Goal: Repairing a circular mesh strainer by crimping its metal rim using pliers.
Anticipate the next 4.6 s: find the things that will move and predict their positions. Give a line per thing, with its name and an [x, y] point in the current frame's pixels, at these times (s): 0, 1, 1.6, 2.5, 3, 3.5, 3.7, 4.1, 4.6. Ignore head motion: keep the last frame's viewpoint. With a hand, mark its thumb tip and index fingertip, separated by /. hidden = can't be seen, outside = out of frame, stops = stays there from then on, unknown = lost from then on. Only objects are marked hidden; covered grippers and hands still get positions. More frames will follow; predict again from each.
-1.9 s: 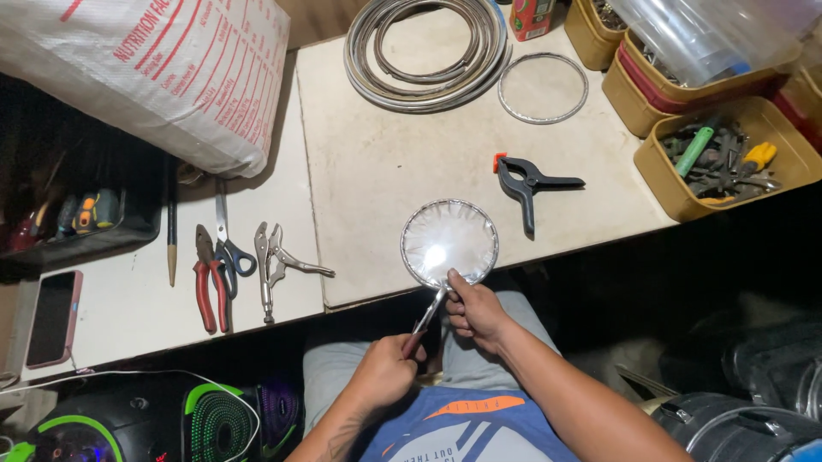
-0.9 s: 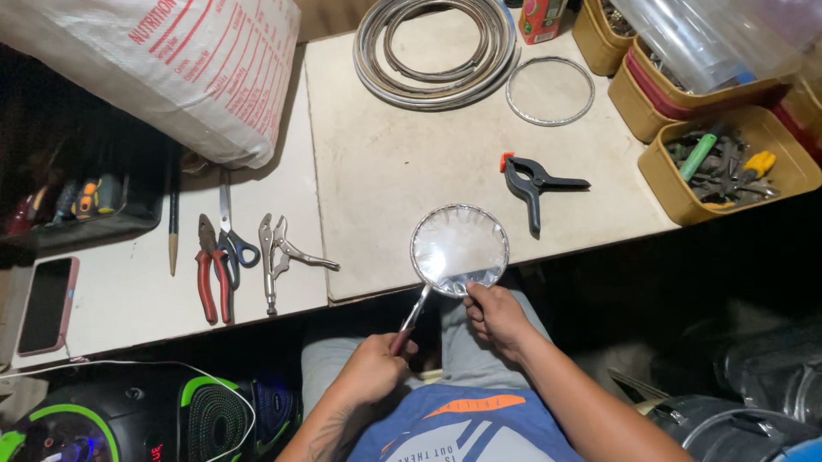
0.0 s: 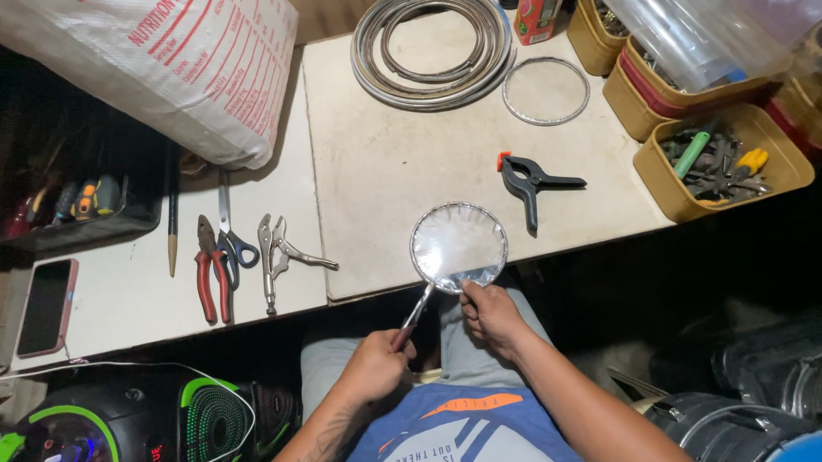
round mesh strainer with metal rim: [459, 248] [464, 246] [453, 264] [465, 258] [466, 257] [463, 261] [462, 264] [458, 269] [448, 273]
slip-joint pliers with dark red handles: [411, 323] [398, 264] [379, 275] [395, 314] [386, 313] [387, 314] [387, 315] [389, 314] [389, 308]
left hand: [401, 358]/[407, 359] [430, 303]/[409, 280] [413, 291]/[412, 294] [389, 354]/[389, 353] [367, 348]/[383, 328] [367, 349]/[376, 347] [368, 346]/[371, 348] [374, 346]/[376, 345] [375, 345]/[375, 338]
right hand: [463, 279]/[465, 303] [445, 254]/[460, 282] [472, 273]/[477, 251] [484, 264]/[493, 244] [483, 266]/[494, 242] [480, 268]/[491, 246] [481, 271]/[489, 254] [479, 282]/[484, 265] [467, 292]/[470, 278]

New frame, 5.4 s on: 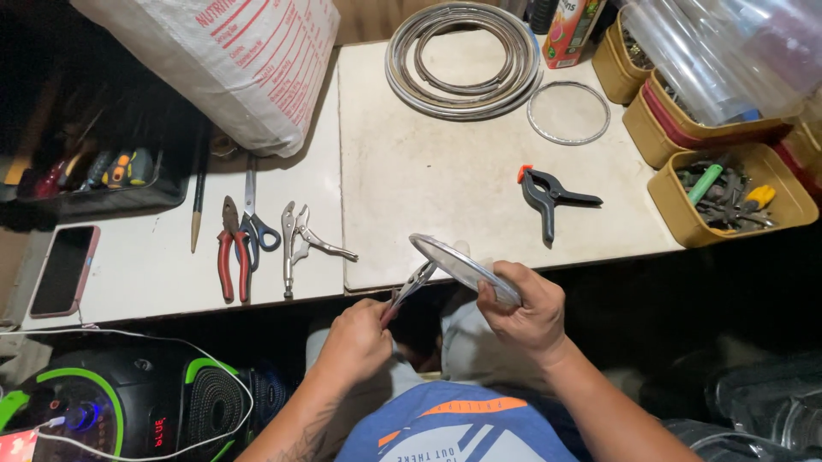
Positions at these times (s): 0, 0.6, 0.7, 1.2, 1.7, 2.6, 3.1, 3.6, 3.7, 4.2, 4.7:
round mesh strainer with metal rim: [465, 269] [449, 286] [450, 287] [453, 284] [451, 277] [461, 235] [462, 237] [463, 236] [464, 237] [465, 236] [462, 246]
slip-joint pliers with dark red handles: [401, 296] [364, 311] [368, 298] [404, 243] [399, 260] [387, 320] [403, 280] [417, 282] [418, 268] [427, 284] [408, 324]
left hand: [379, 333]/[385, 329] [362, 351]/[373, 337] [367, 339]/[370, 321] [405, 277]/[397, 256] [401, 289]/[390, 276] [395, 346]/[391, 351] [398, 322]/[395, 271] [405, 328]/[409, 283] [409, 315]/[409, 273] [410, 329]/[423, 280] [411, 345]/[400, 364]
right hand: [486, 281]/[492, 275] [470, 310]/[457, 305] [470, 311]/[457, 305] [476, 311]/[457, 303] [473, 332]/[470, 281] [452, 207]/[443, 190] [458, 272]/[450, 236] [459, 271]/[451, 235] [459, 271]/[451, 235] [458, 271]/[450, 236] [464, 284]/[450, 248]

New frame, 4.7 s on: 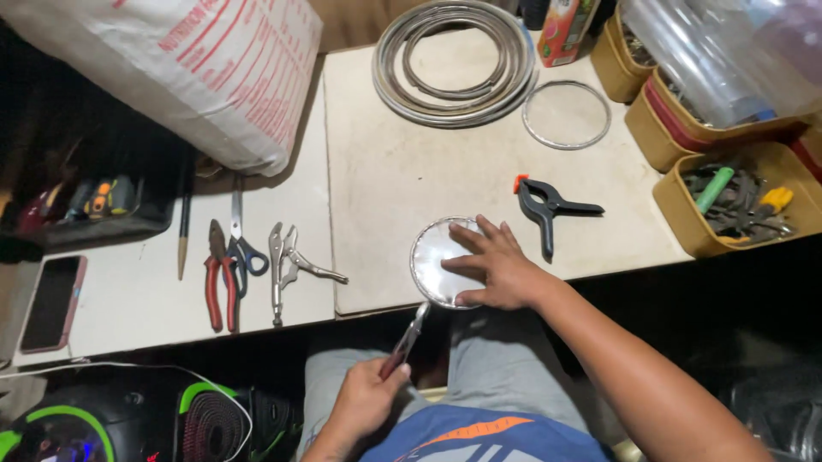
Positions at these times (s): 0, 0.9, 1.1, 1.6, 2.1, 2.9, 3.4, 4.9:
slip-joint pliers with dark red handles: [403, 345] [422, 335] [431, 333] [434, 332] [434, 334] [430, 339] [425, 338] [423, 336]
left hand: [406, 368]/[395, 388] [416, 355]/[416, 340] [433, 345]/[436, 338] [434, 343]/[438, 339] [434, 347]/[436, 344] [429, 363]/[431, 368] [425, 372]/[420, 372] [419, 374]/[419, 364]
right hand: [460, 303]/[444, 264] [459, 305]/[442, 267] [459, 307]/[445, 268] [459, 308]/[442, 268] [459, 308]/[442, 268] [459, 306]/[441, 267] [462, 307]/[442, 270] [463, 275]/[454, 257]

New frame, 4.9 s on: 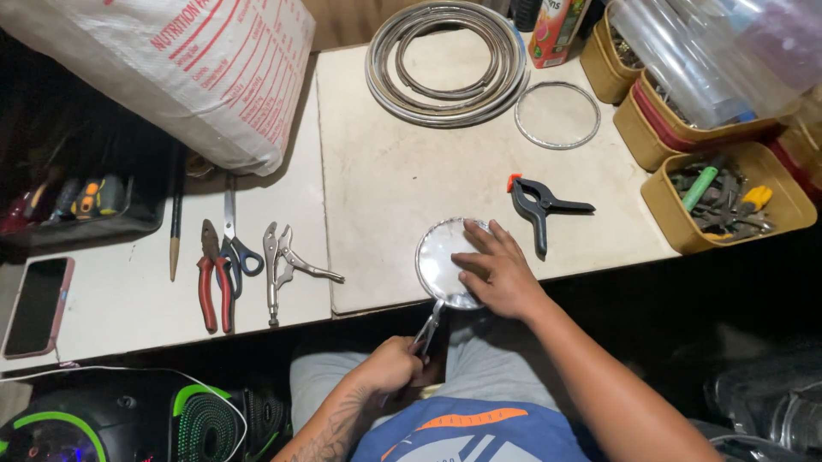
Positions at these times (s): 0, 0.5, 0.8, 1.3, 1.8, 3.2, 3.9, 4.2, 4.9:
slip-joint pliers with dark red handles: [424, 336] [420, 336] [421, 334] [420, 336] [419, 339] [361, 237] stops
silver locking pliers: [280, 262] [280, 262] [280, 262] [280, 262] [280, 262] [281, 261] [448, 329] [500, 344] [491, 322]
left hand: [420, 374]/[420, 364] [408, 374]/[409, 368] [418, 358]/[414, 366] [410, 367]/[411, 370] [413, 365]/[410, 372] [297, 294]/[273, 301] [448, 386]/[444, 373] [458, 350]/[448, 344] [477, 277]/[471, 290]
right hand: [463, 275]/[453, 258] [467, 278]/[454, 260] [467, 277]/[455, 259] [467, 279]/[454, 261] [469, 282]/[456, 264] [474, 336]/[474, 334] [431, 371]/[422, 326] [493, 355]/[473, 332] [514, 336]/[459, 332]

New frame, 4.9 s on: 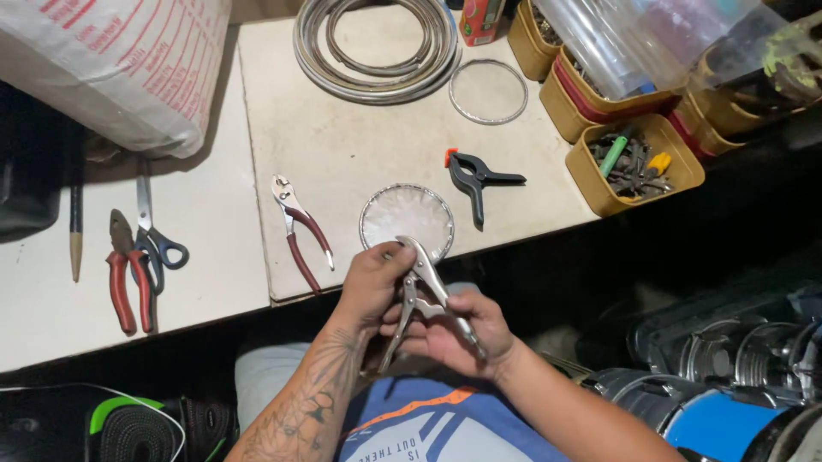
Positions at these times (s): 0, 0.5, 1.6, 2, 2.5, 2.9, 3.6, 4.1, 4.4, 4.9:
round mesh strainer with metal rim: [406, 225] [407, 228] [408, 234] [393, 190] [371, 144] [363, 131] [346, 144] [305, 168] [346, 198] [350, 196]
silver locking pliers: [428, 290] [458, 307] [455, 315] [464, 304] [430, 238] [422, 229] [427, 222] [393, 221] [446, 201] [454, 184]
left hand: [413, 249]/[408, 263] [367, 215]/[351, 215] [401, 263]/[402, 276] [382, 232]/[375, 219] [376, 207]/[360, 194] [374, 198]/[351, 186] [378, 211]/[379, 199] [322, 191]/[328, 198] [351, 209]/[354, 220] [411, 247]/[429, 274]
right hand: [449, 300]/[397, 303] [461, 343]/[433, 311] [462, 360]/[440, 339] [470, 351]/[447, 323] [449, 281]/[427, 259] [440, 263]/[413, 237] [422, 234]/[412, 222] [385, 242]/[392, 249] [434, 211]/[422, 214] [442, 175]/[434, 170]

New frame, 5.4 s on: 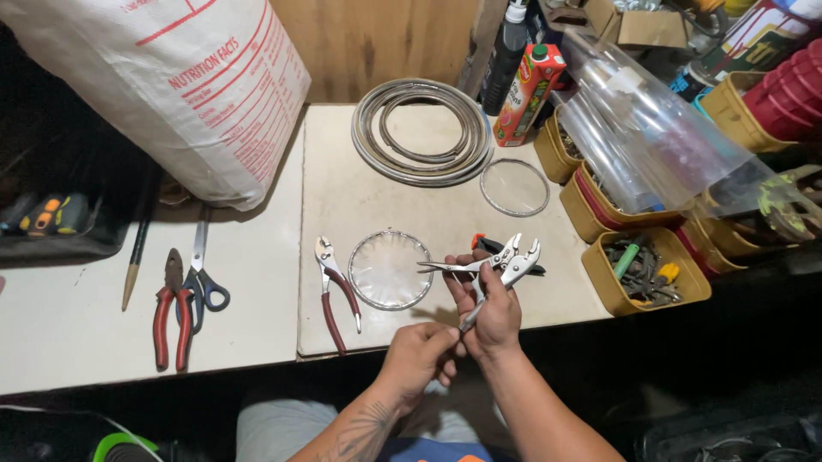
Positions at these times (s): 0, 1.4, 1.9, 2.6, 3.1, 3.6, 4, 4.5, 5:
round mesh strainer with metal rim: [390, 269] [390, 269] [407, 281] [394, 242] [393, 238] [398, 241] [397, 223] [435, 181] [434, 184]
silver locking pliers: [500, 273] [516, 315] [512, 349] [460, 321] [445, 317] [448, 316] [438, 295] [438, 268] [431, 282]
left hand: [457, 333]/[464, 340] [353, 268]/[348, 255] [380, 269]/[368, 262] [366, 256]/[339, 217] [369, 251]/[339, 210] [373, 255]/[346, 212] [377, 233]/[358, 213] [452, 356]/[419, 304] [443, 359]/[423, 318]
right hand: [486, 266]/[477, 257] [509, 307]/[500, 299] [512, 352]/[490, 341] [454, 334]/[457, 343] [451, 334]/[441, 328] [453, 333]/[446, 328] [437, 311]/[434, 307] [420, 271]/[419, 292] [410, 314]/[404, 292]

